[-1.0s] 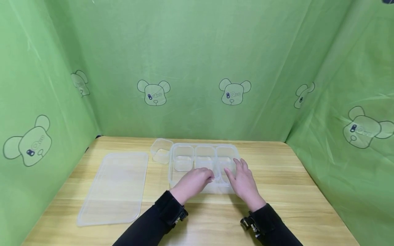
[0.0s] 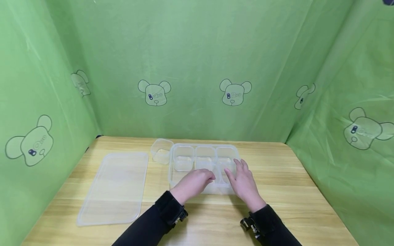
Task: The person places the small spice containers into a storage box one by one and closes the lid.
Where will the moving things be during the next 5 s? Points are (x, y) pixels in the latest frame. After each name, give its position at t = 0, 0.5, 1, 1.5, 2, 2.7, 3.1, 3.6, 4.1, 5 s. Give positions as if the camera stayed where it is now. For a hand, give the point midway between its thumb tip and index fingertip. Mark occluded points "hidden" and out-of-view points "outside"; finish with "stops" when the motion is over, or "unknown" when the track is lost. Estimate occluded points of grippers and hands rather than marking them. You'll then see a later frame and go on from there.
left hand: (222, 179) (221, 177) (219, 176) (205, 162) (188, 154) (179, 154) (178, 156) (177, 155) (177, 157) (175, 159)

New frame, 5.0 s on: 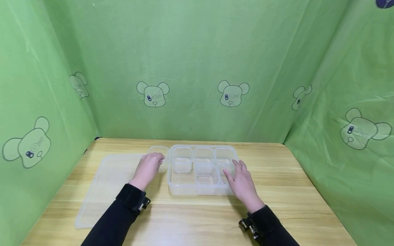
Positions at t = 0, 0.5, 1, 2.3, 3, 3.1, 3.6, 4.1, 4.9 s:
small clear plastic spice container: (158, 156) (158, 155) (158, 150) (180, 161) (182, 169) (182, 170) (182, 171) (182, 173) (182, 175)
left hand: (173, 160) (174, 157) (175, 153) (196, 163) (200, 168) (200, 169) (199, 172) (199, 175) (200, 178)

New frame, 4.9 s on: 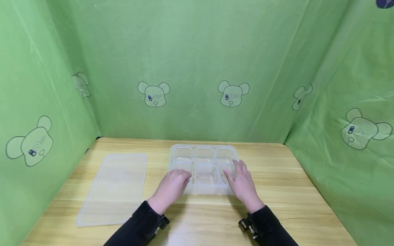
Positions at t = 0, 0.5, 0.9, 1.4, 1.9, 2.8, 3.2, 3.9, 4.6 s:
left hand: (200, 178) (200, 178) (200, 178) (200, 178) (194, 172) (157, 170) (142, 171) (122, 179) (112, 181)

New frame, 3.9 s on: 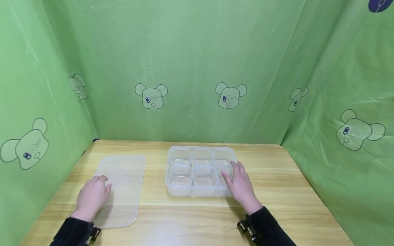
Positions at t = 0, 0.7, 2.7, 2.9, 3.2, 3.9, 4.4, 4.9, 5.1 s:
translucent storage box lid: (114, 191) (114, 190) hidden (116, 186) (117, 182) (120, 168) (138, 152) (154, 146) (165, 148)
left hand: (119, 181) (109, 184) unknown

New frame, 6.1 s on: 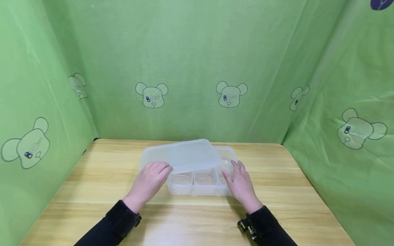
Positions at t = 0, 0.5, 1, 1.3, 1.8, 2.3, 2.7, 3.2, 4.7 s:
translucent storage box lid: (181, 158) (184, 162) (185, 164) (186, 164) (186, 164) (186, 163) (186, 163) (185, 164) (195, 163)
left hand: (180, 170) (184, 178) (185, 182) (185, 183) (180, 178) (173, 170) (164, 165) (158, 166) (168, 165)
right hand: (237, 164) (239, 164) (238, 164) (238, 164) (238, 164) (239, 163) (236, 158) (229, 160) (241, 163)

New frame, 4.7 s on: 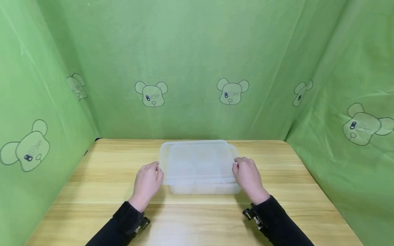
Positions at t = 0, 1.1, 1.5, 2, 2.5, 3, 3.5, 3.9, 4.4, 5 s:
translucent storage box lid: (197, 162) (205, 164) (205, 165) (204, 164) (204, 165) stops
left hand: (170, 165) (178, 165) (179, 164) (179, 163) (179, 163) (178, 164) stops
right hand: (244, 161) (252, 165) (251, 163) (249, 160) stops

